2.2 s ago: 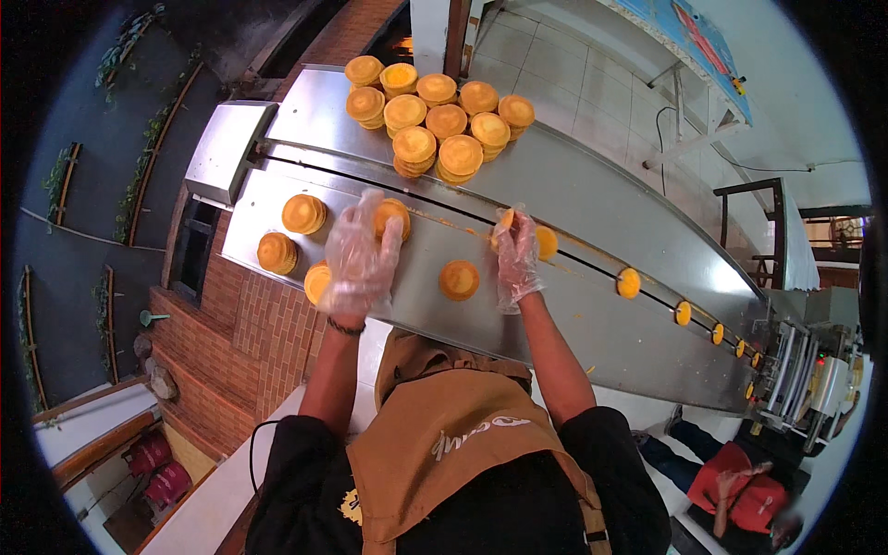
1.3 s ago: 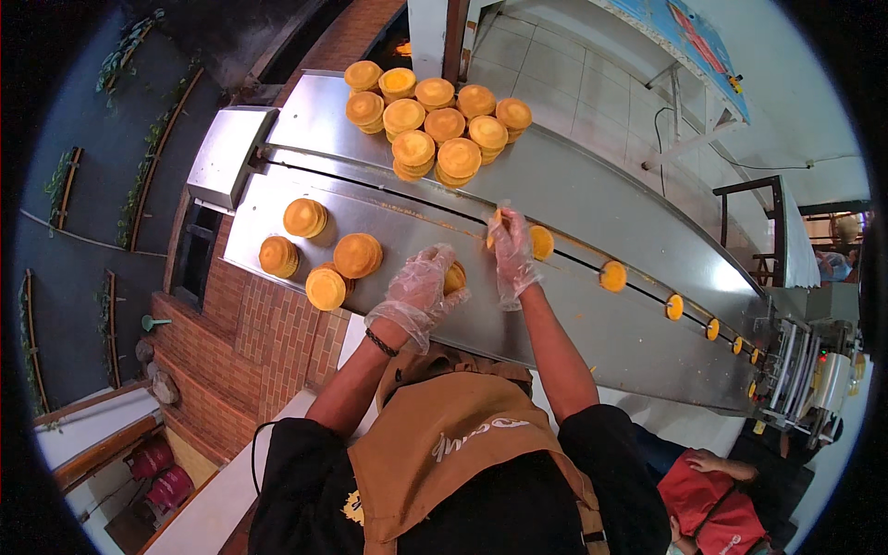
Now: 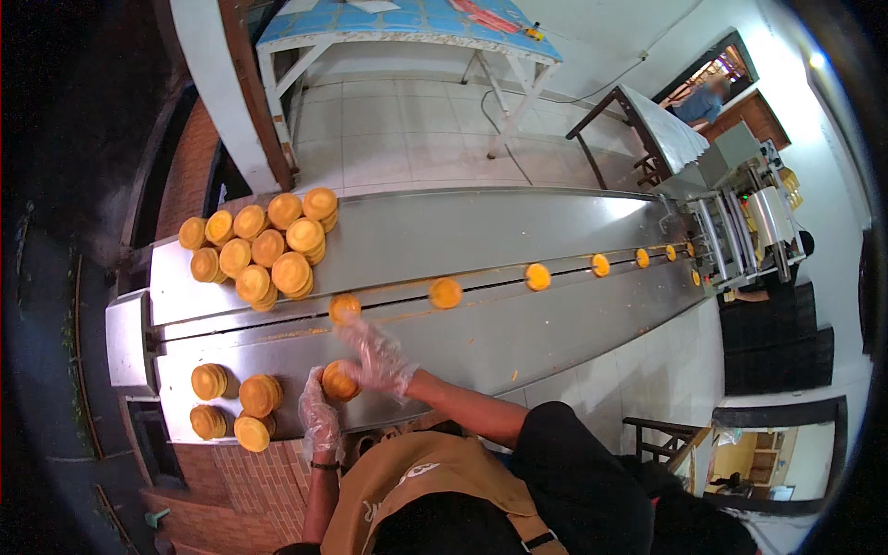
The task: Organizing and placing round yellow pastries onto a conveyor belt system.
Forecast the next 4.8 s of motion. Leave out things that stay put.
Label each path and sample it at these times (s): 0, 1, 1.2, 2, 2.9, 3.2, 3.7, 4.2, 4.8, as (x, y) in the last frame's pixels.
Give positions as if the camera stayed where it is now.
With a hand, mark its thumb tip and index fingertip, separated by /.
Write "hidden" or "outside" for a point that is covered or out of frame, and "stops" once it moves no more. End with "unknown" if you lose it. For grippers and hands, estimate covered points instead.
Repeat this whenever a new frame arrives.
stack of golden pastries: (261, 394) (262, 390) (263, 389) (267, 385) (293, 387) (319, 376) (343, 365) stops
stack of yellow pastries: (254, 432) (254, 432) (254, 432) (254, 432) (254, 432) (254, 432) (254, 432) (253, 427) (273, 412)
round yellow pastry: (340, 379) (351, 354) (352, 347) (435, 294) (435, 294) (435, 294) hidden hidden hidden
short stack of yellow pastries: (340, 382) (351, 376) (351, 376) (339, 389) (347, 392) (405, 298) (376, 305) (376, 305) hidden
left hand: (317, 380)/(326, 371) (272, 394)/(236, 379) (274, 394)/(237, 378) (277, 390)/(240, 373) (305, 392)/(269, 371) (328, 379)/(294, 361) (326, 373)/(326, 358) (251, 433)/(228, 435) (271, 414)/(249, 410)
right hand: (347, 353)/(352, 321) (364, 342)/(373, 334) (365, 342)/(374, 336) (352, 408)/(340, 389) (361, 400)/(346, 375) (393, 315)/(406, 286) (350, 391)/(343, 368) (385, 316)/(399, 288) (348, 384)/(345, 357)

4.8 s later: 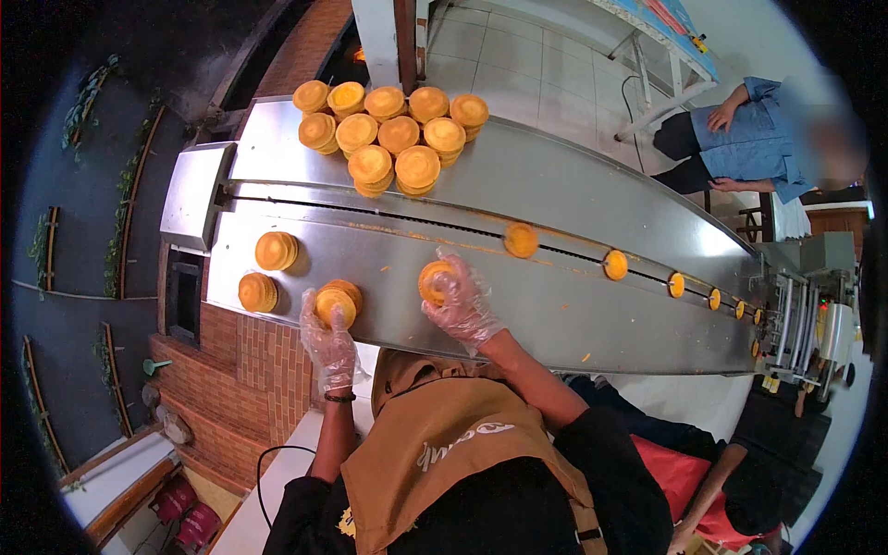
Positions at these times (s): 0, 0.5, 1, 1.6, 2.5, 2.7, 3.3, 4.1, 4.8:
stack of yellow pastries: (337, 304) (350, 301) (362, 296) (365, 294) (404, 295) (409, 294) (420, 288) (423, 289) (477, 292)
round yellow pastry: (437, 280) (522, 236) (526, 243) (526, 243) hidden hidden hidden hidden hidden
round yellow pastry: hidden (440, 283) (435, 285) (484, 233) (505, 250) (505, 250) hidden hidden hidden
round yellow pastry: hidden hidden hidden hidden (449, 235) (435, 236) (435, 236) (549, 250) (662, 282)
round yellow pastry: hidden hidden hidden hidden hidden (401, 289) (598, 259) (630, 269) (630, 269)
left hand: (335, 306)/(311, 294) (350, 303)/(324, 287) (359, 298)/(337, 280) (349, 293)/(336, 276) (391, 294)/(381, 274) (400, 296)/(389, 277) (382, 278)/(370, 252) (416, 293)/(409, 269) (471, 315)/(460, 273)
right hand: (429, 303)/(439, 275) (502, 239)/(527, 223) (430, 304)/(432, 280) (460, 240)/(479, 220) (459, 242)/(472, 224) (416, 312)/(415, 277) (576, 258)/(599, 254) (526, 282)/(544, 258) (568, 277)/(592, 265)

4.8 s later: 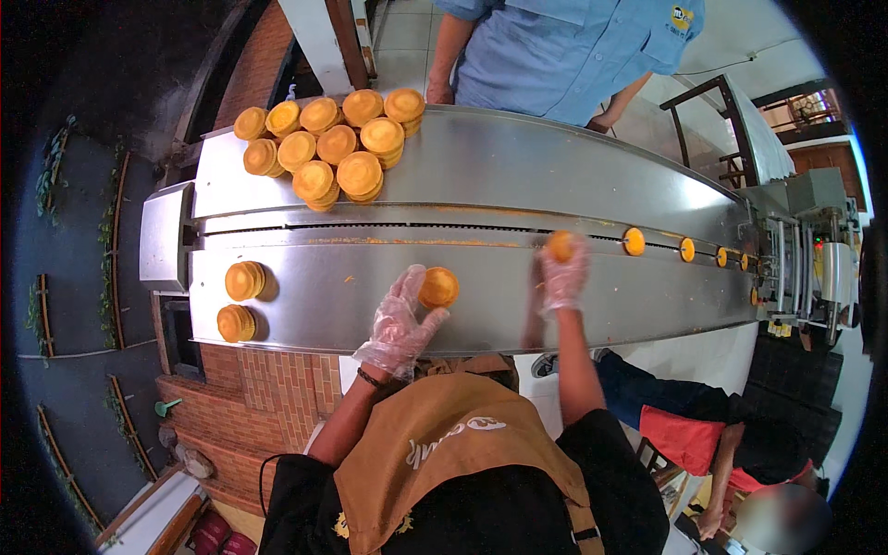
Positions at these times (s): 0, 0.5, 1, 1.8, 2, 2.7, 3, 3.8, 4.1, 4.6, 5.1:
stack of yellow pastries: (246, 280) (246, 280) (246, 280) (246, 280) (246, 280) (246, 280) (247, 281) (410, 301) stops
stack of yellow pastries: (236, 323) (236, 323) (236, 323) (236, 323) (236, 323) (236, 323) (236, 323) (236, 323) (244, 323) (318, 294) (342, 291)
stack of yellow pastries: (437, 287) (454, 280) (418, 233) (368, 227) (368, 227) hidden hidden hidden hidden hidden hidden
round yellow pastry: hidden hidden (520, 258) (407, 235) (407, 235) hidden hidden hidden hidden hidden hidden
round yellow pastry: (358, 173) (358, 173) (358, 173) (358, 173) (355, 177) (449, 230) (416, 223) (595, 232) hidden hidden hidden
round yellow pastry: hidden hidden hidden hidden hidden hidden hidden (523, 236) (531, 230) (561, 228) hidden
round yellow pastry: hidden hidden hidden hidden hidden hidden hidden (419, 307) (419, 307) (406, 302) (478, 229)
left hand: (436, 311)/(418, 271) (458, 296)/(447, 251) (424, 249)/(402, 221) (360, 243)/(347, 242) (357, 289)/(336, 278) (307, 307)/(286, 301) (262, 275)/(233, 261) (247, 310)/(222, 298) (257, 323)/(225, 310) (336, 306)/(300, 272) (358, 307)/(324, 271)
right hand: (534, 253)/(557, 236) (501, 271)/(517, 245) (508, 269)/(526, 252) (416, 204)/(417, 173) (355, 203)/(353, 169) (433, 238)/(459, 216) (402, 254)/(408, 224) (498, 250)/(526, 234) (515, 231)/(535, 223) (404, 325)/(410, 303) (484, 233)/(502, 220)

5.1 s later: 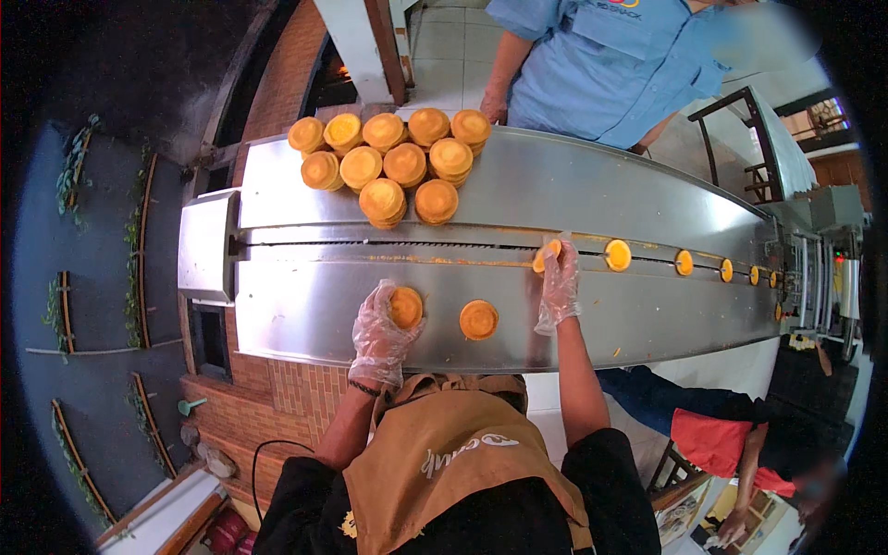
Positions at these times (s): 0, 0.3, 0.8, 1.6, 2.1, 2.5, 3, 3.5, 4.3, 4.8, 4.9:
stack of yellow pastries: (479, 319) (469, 321) (529, 253) (625, 252) hidden hidden hidden hidden hidden hidden hidden
stack of yellow pastries: (404, 307) (403, 309) (434, 303) (463, 301) (438, 283) (390, 251) (318, 257) (396, 244) hidden hidden hidden
round yellow pastry: hidden hidden hidden hidden (463, 304) (544, 259) (464, 257) (515, 248) hidden hidden hidden
round yellow pastry: (436, 201) (436, 201) (436, 201) (436, 201) (436, 201) (436, 201) (436, 201) (438, 199) (453, 244) hidden hidden
round yellow pastry: hidden hidden hidden hidden hidden hidden hidden hidden (395, 247) (467, 244) (467, 244)
round yellow pastry: hidden hidden hidden hidden hidden hidden hidden hidden (440, 204) (432, 199) (408, 237)
left hand: (420, 323)/(387, 287) (423, 328)/(388, 287) (453, 333)/(412, 277) (465, 323)/(461, 276) (452, 299)/(425, 262) (411, 258)/(374, 233) (321, 254)/(306, 249) (334, 297)/(319, 288) (258, 316)/(251, 316) (316, 242)/(331, 260) (289, 262)/(302, 281)
right hand: (542, 254)/(558, 241) (471, 335)/(476, 302) (529, 251)/(541, 240) (528, 253)/(553, 239) (474, 312)/(486, 289) (532, 267)/(552, 252) (479, 254)/(481, 243) (430, 213)/(449, 193) (408, 248)/(416, 239) (423, 213)/(435, 201) (394, 250)/(416, 228)

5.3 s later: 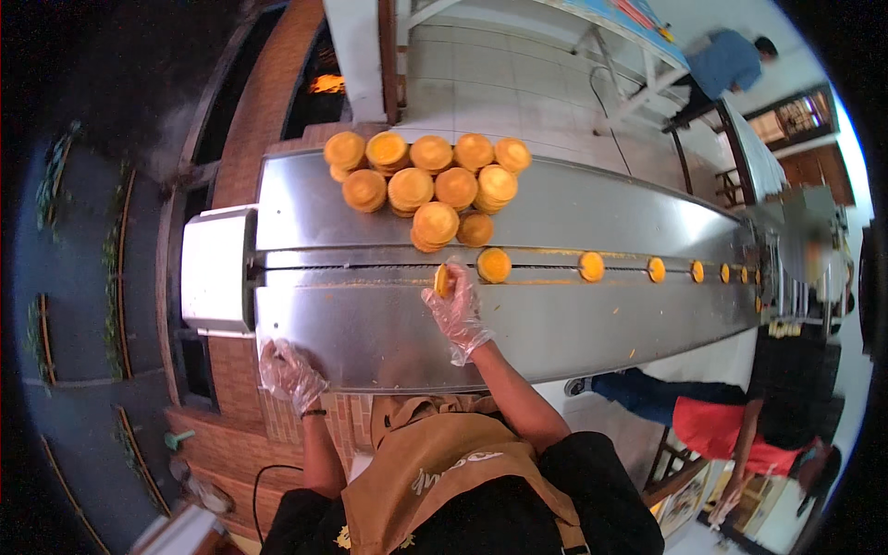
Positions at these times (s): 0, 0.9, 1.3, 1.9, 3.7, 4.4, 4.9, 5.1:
round yellow pastry: (443, 280) (489, 263) hidden hidden hidden hidden hidden hidden
round yellow pastry: (475, 229) (450, 265) (452, 269) (452, 269) hidden hidden hidden hidden
round yellow pastry: (497, 185) (497, 185) (493, 185) (506, 269) hidden hidden hidden hidden
round yellow pastry: hidden hidden hidden (494, 191) (467, 234) (474, 273) (474, 273) hidden
round yellow pastry: hidden hidden hidden hidden (464, 206) (479, 207) (506, 263) (471, 269)
left hand: (281, 346)/(279, 352) (278, 343)/(270, 346) (278, 345)/(270, 350) (277, 342)/(268, 346) (250, 354)/(248, 350) (275, 355)/(263, 354) stops
right hand: (430, 289)/(449, 266) (447, 274)/(457, 257) (486, 202)/(509, 184) (483, 279)/(514, 258) (465, 248)/(484, 232) (480, 224)/(494, 207) (490, 275)/(512, 247) (470, 271)/(480, 250)

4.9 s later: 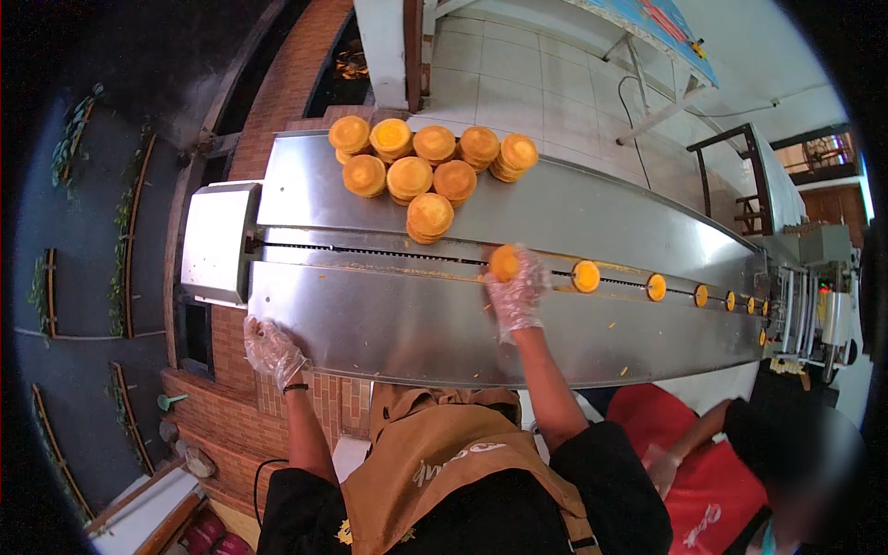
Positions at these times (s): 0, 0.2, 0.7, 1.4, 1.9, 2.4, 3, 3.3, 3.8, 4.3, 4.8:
round yellow pastry: (505, 262) (468, 264) (527, 271) hidden hidden hidden hidden hidden hidden hidden hidden
round yellow pastry: (519, 151) (519, 151) (517, 164) (474, 268) (474, 268) hidden hidden hidden hidden hidden hidden
round yellow pastry: hidden hidden hidden (514, 164) (511, 262) (466, 264) (466, 264) hidden hidden hidden hidden
round yellow pastry: hidden hidden hidden hidden (510, 166) (510, 166) (514, 264) (470, 266) hidden hidden hidden
round yellow pastry: hidden hidden hidden hidden hidden hidden (510, 175) (510, 175) (502, 208) (463, 263) (542, 271)
round yellow pastry: (430, 215) (430, 215) (430, 215) (430, 215) (430, 215) (430, 215) (430, 215) (430, 215) (430, 215) (430, 215) (470, 239)
left hand: (266, 322)/(255, 318) (266, 323)/(254, 320) (266, 324)/(255, 322) (265, 330)/(254, 327) (265, 324)/(253, 320) (265, 326)/(254, 323) (267, 321)/(257, 319) (267, 321)/(257, 319) (266, 325)/(256, 325) (280, 321)/(276, 319) (290, 325)/(285, 318)
right hand: (488, 272)/(513, 247) (467, 267)/(481, 246) (502, 187)/(519, 169) (508, 197)/(522, 181) (497, 271)/(521, 248) (501, 208)/(516, 193) (493, 273)/(518, 252) (476, 258)/(492, 242) (495, 221)/(510, 193) (469, 255)/(483, 245) (463, 248)/(491, 238)

